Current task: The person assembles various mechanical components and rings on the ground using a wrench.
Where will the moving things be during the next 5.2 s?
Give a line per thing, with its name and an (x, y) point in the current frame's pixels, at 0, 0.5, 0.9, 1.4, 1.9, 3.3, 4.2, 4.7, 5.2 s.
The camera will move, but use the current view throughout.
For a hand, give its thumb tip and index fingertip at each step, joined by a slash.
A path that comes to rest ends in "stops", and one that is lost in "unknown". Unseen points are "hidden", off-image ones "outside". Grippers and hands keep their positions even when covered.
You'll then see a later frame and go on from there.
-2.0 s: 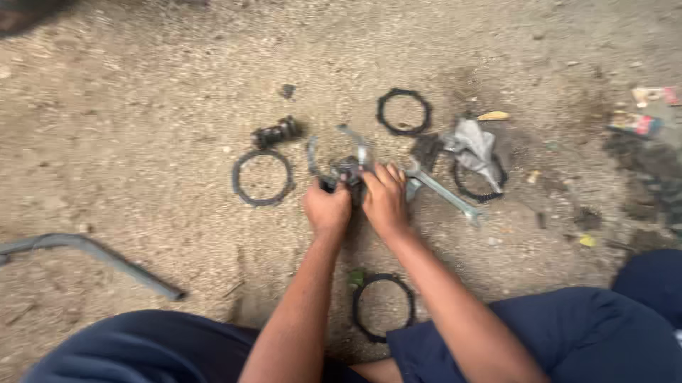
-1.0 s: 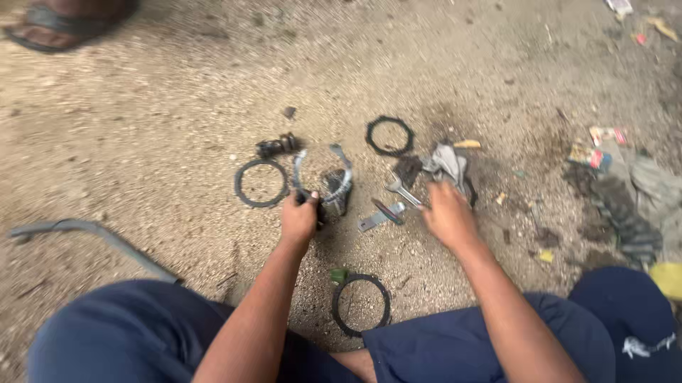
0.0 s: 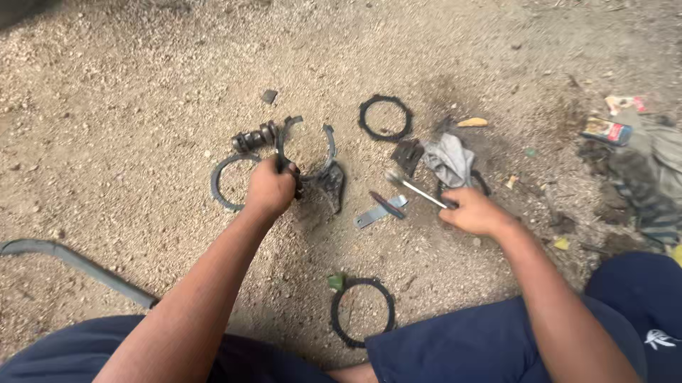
silver open-end wrench: (425, 195) (423, 177) (396, 173) (379, 188) (437, 158) (372, 184) (397, 176) (491, 167) (456, 186)
C-shaped broken metal ring: (306, 152) (312, 155) (316, 156) (315, 159) (313, 158) (327, 153) (325, 157) (320, 150) (313, 147)
left hand: (293, 164)/(290, 167) (311, 173)/(303, 179) (314, 176)/(303, 184) (314, 174)/(305, 184) (311, 176)/(299, 181) (334, 176)/(320, 186) (326, 175)/(315, 178) (320, 169)/(311, 176) (316, 170)/(307, 173)
right hand: (441, 215)/(438, 206) (420, 186)/(412, 178) (399, 193)/(395, 191) (385, 210)/(383, 219) (409, 192)/(400, 189) (402, 198)/(404, 203) (409, 187)/(403, 188) (446, 159)/(438, 164) (412, 158)/(402, 164)

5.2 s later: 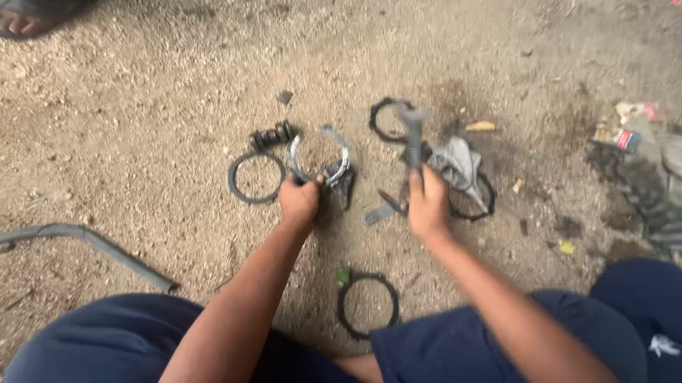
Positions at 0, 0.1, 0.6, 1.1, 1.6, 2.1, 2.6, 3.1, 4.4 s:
silver open-end wrench: (415, 152) (372, 187) (416, 142) (363, 191) (384, 174) (388, 180) (367, 194) (397, 165) (391, 179)
right hand: (410, 171)/(401, 177) (388, 212)/(382, 203) (415, 167)/(409, 184) (377, 210)/(377, 215) (388, 194)/(385, 197) (391, 201)/(388, 208) (379, 216)/(377, 202) (395, 194)/(387, 197) (390, 199)/(385, 210)

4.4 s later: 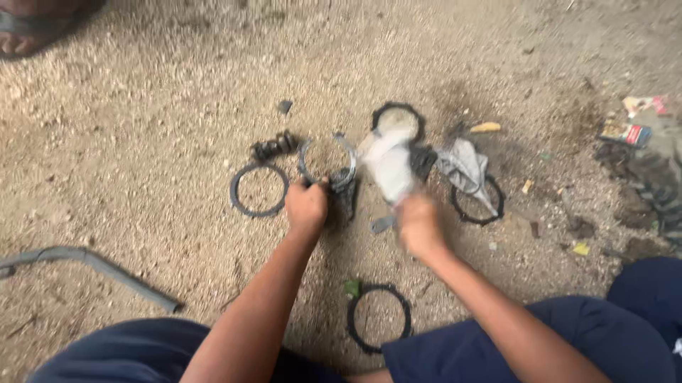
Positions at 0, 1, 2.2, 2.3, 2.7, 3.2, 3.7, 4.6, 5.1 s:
silver open-end wrench: (396, 179) (376, 202) (398, 181) (370, 210) (400, 177) (414, 194) (402, 179) (391, 181) (391, 183)
left hand: (321, 180)/(315, 186) (324, 177)/(318, 183) (322, 176)/(315, 179) (324, 174)/(317, 177) (319, 182)/(313, 183) (325, 173)/(317, 178) (306, 174)/(297, 176) (211, 134)/(210, 141) (181, 141)/(186, 150)
right hand: (397, 200)/(392, 211) (389, 212)/(383, 217) (388, 217)/(380, 216) (381, 229)/(376, 229) (391, 222)/(387, 225) (417, 212)/(412, 215) (404, 200)/(399, 208) (396, 205)/(391, 209) (397, 206)/(391, 209)

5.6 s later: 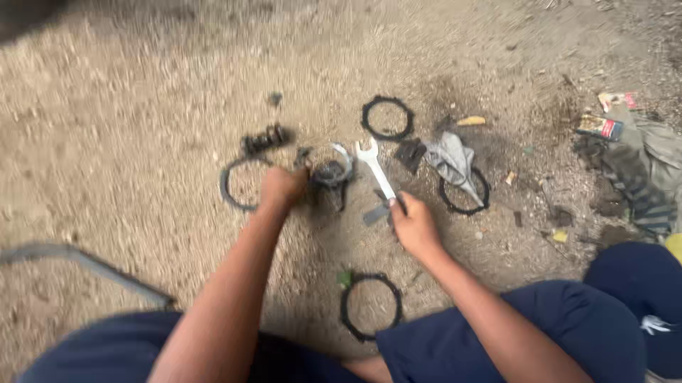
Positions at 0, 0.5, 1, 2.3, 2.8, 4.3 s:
silver open-end wrench: (383, 182) (394, 201) (366, 206) (361, 209) (400, 192) (420, 199)
C-shaped broken metal ring: (326, 167) (309, 162) (321, 170) (325, 167) (325, 169) (330, 177)
small dark file: (380, 196) (380, 196) (380, 196) (380, 196) (380, 196) (345, 194)
left hand: (309, 167)/(289, 183) (314, 182)/(306, 183) (313, 184)/(302, 185) (307, 182)/(303, 181) (309, 185)/(302, 180) (306, 180)/(304, 177)
right hand: (393, 204)/(389, 206) (398, 216)/(396, 212) (381, 228)/(379, 214) (374, 224)/(371, 229) (405, 200)/(412, 182) (350, 205)/(351, 191)

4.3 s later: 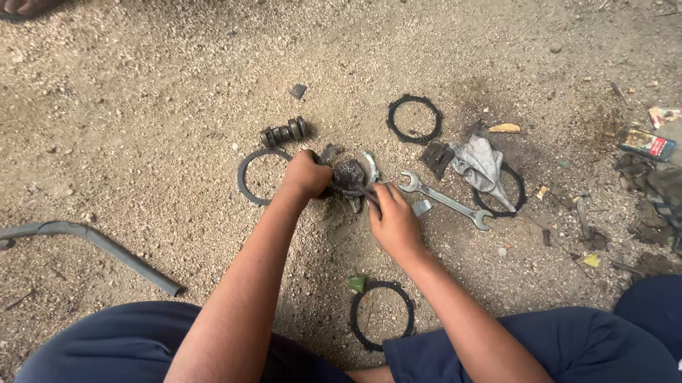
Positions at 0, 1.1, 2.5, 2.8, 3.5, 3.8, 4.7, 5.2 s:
C-shaped broken metal ring: (350, 172) (348, 161) (343, 158) stops
small dark file: (370, 196) (367, 182) (370, 180) (372, 178) (368, 172) (359, 185) (359, 186) (383, 177)
left hand: (324, 173)/(322, 170) (349, 185)/(341, 134) (348, 181)/(313, 159) (350, 183)/(311, 162) stops
right hand: (370, 203)/(371, 189) (365, 199)/(361, 189) (362, 185)/(363, 182) (365, 182)/(366, 179) (365, 179)/(368, 174) (359, 187)/(359, 179) (362, 188)/(360, 183) (379, 177)/(383, 164)

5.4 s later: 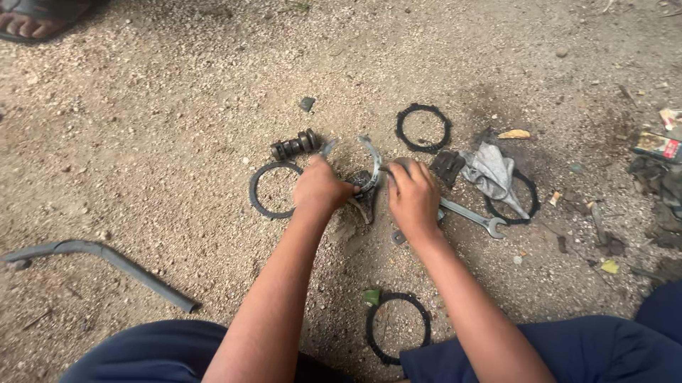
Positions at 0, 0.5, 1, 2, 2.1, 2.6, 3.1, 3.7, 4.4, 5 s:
small dark file: (390, 171) (370, 189) (383, 180) (377, 185) (370, 184) (379, 177) (377, 178) (371, 196) (386, 179) (384, 184)
right hand: (390, 178)/(390, 167) (370, 206)/(365, 197) (381, 193)/(374, 186) (383, 191)/(378, 181) (379, 193)/(372, 184) (381, 189)/(375, 181) (380, 185)/(374, 178) (371, 196)/(375, 190) (374, 186)/(376, 184) (373, 187)/(373, 185)

